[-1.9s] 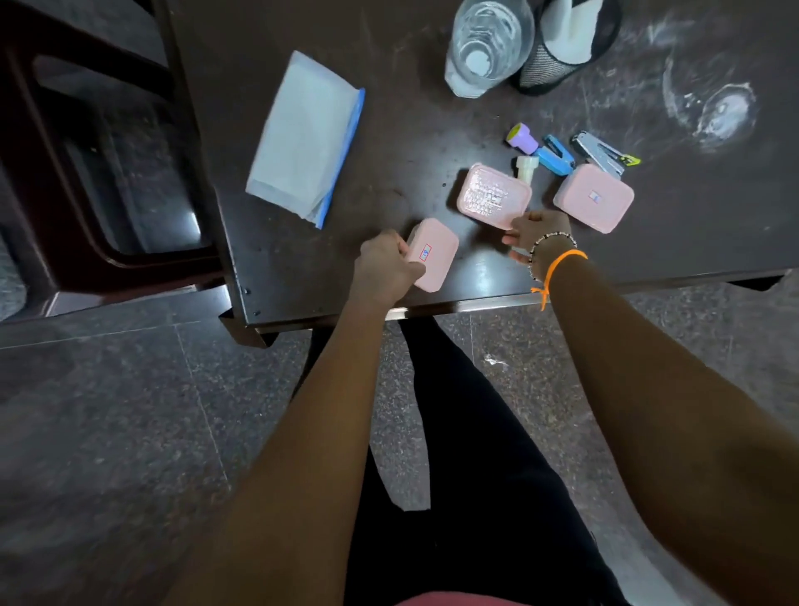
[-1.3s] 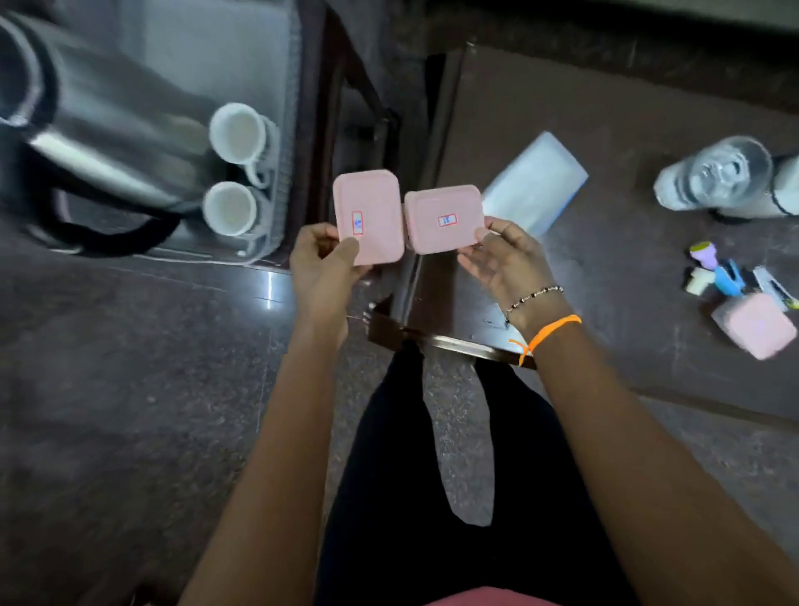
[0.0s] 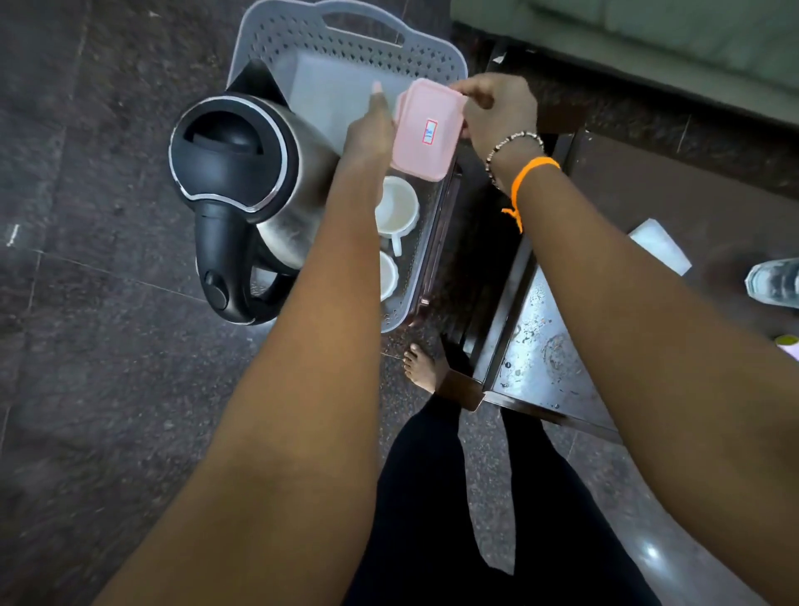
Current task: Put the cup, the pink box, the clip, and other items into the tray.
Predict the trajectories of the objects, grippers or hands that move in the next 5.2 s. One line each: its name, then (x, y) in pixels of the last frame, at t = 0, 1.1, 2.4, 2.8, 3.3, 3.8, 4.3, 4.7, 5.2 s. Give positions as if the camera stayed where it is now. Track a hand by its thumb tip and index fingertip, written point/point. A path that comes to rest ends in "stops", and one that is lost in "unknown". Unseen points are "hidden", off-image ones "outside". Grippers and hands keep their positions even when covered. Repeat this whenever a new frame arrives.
pink lidded box: (428, 129) (413, 124) stops
pink lidded box: outside outside outside (775, 405) (638, 314) (439, 146) (344, 105) (357, 116) (357, 116)
small white bottle: (785, 373) (785, 373) (789, 381) (762, 385) (578, 317) (406, 234) (397, 220) (407, 206) (412, 160)
left hand: (381, 93)/(397, 128) (692, 357)/(701, 358) (786, 393)/(784, 377) (757, 404)/(760, 402) (571, 336)/(591, 336) (415, 248)/(394, 239) (397, 236)/(386, 220) (407, 225)/(396, 206) (405, 180)/(402, 163)
right hand: (473, 108)/(451, 94) (716, 372)/(696, 355) outside outside (672, 332)/(691, 334) (474, 166)/(484, 162) (373, 65)/(358, 63) (389, 77)/(372, 75) (414, 145)/(400, 134)

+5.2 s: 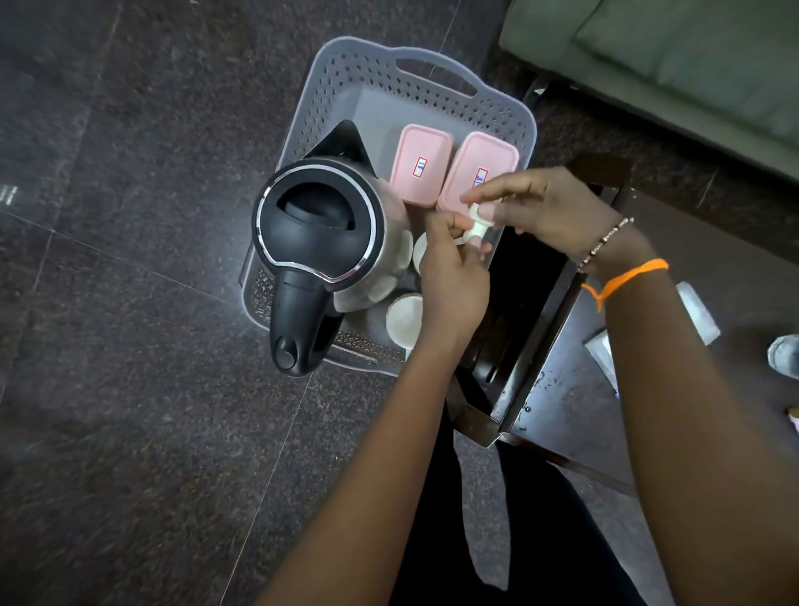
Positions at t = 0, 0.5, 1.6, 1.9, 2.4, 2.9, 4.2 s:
small white bottle: (478, 222) (488, 129) hidden hidden hidden hidden hidden
small purple bottle: (795, 417) (795, 417) (795, 417) (795, 417) (791, 421) (751, 437) (422, 142)
small blue stapler: outside outside outside outside outside (778, 453) (502, 118)
left hand: (468, 242)/(468, 226) (488, 259)/(482, 207) outside outside (797, 438)/(787, 427) (754, 438)/(755, 439) (457, 163)/(443, 156)
right hand: (483, 210)/(467, 194) (505, 128)/(503, 117) outside outside outside/(789, 445) (779, 475)/(771, 463) (536, 148)/(497, 132)

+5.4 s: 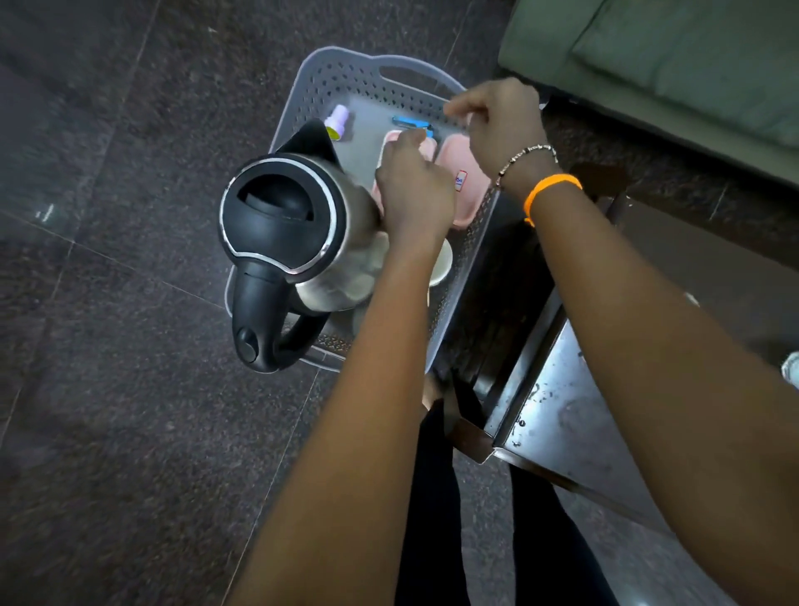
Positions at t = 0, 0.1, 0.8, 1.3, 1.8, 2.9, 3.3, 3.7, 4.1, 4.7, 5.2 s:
silver and yellow stapler: outside outside outside outside (792, 467) (386, 160) (363, 124) (364, 135) (365, 146) stops
white pouch with blue zip: (625, 347) (625, 347) (625, 347) (625, 347) (625, 347) (625, 347) (625, 347) (625, 347) (625, 347) (625, 347) (645, 345)
left hand: (416, 171)/(416, 138) (437, 188)/(440, 155) outside outside (797, 455)/outside (413, 288)/(423, 276) (422, 273)/(436, 262) (423, 274)/(439, 261) (426, 267)/(439, 257) (610, 358)/(624, 355) (634, 374)/(617, 331)
right hand: (488, 118)/(451, 107) (517, 150)/(483, 140) outside outside outside/(798, 450) (382, 162)/(399, 147) (366, 142)/(350, 145) (366, 132)/(364, 134) (382, 110)/(358, 114) (655, 360)/(638, 357) (691, 412)/(685, 382)

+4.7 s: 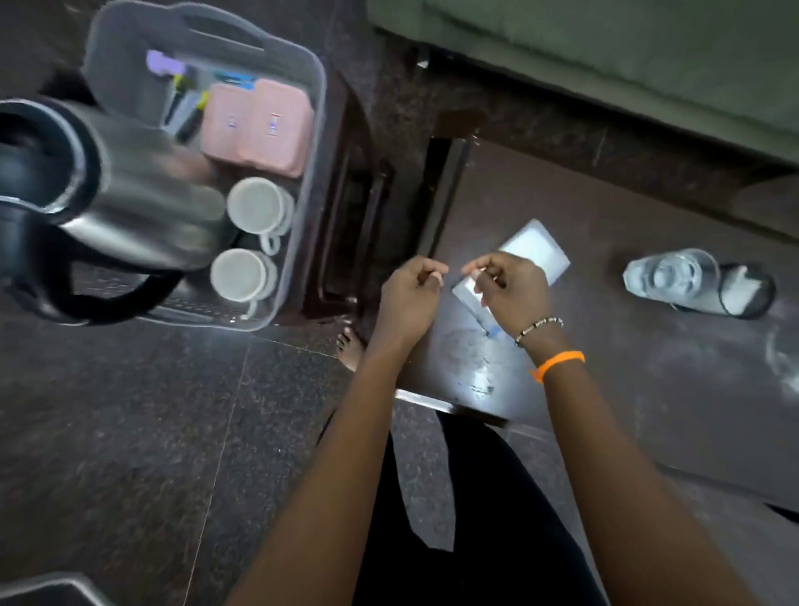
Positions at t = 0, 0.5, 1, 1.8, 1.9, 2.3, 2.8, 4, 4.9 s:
white pouch with blue zip: (518, 269) (516, 275) (509, 305) (332, 186) (321, 138) (203, 73) (190, 88) hidden hidden
left hand: (433, 276)/(448, 271) (489, 296)/(475, 261) (505, 331)/(496, 320) (277, 169)/(287, 158) (265, 169)/(262, 150) (262, 201)/(260, 180) (258, 194)/(257, 176) (703, 328)/(670, 307) (712, 338)/(694, 322)
right hand: (476, 273)/(463, 273) (541, 323)/(539, 299) (538, 310)/(528, 313) (382, 210)/(396, 184) (365, 167)/(386, 137) (244, 67)/(261, 35) (258, 92)/(228, 78) (751, 349)/(747, 325) (757, 327)/(750, 304)

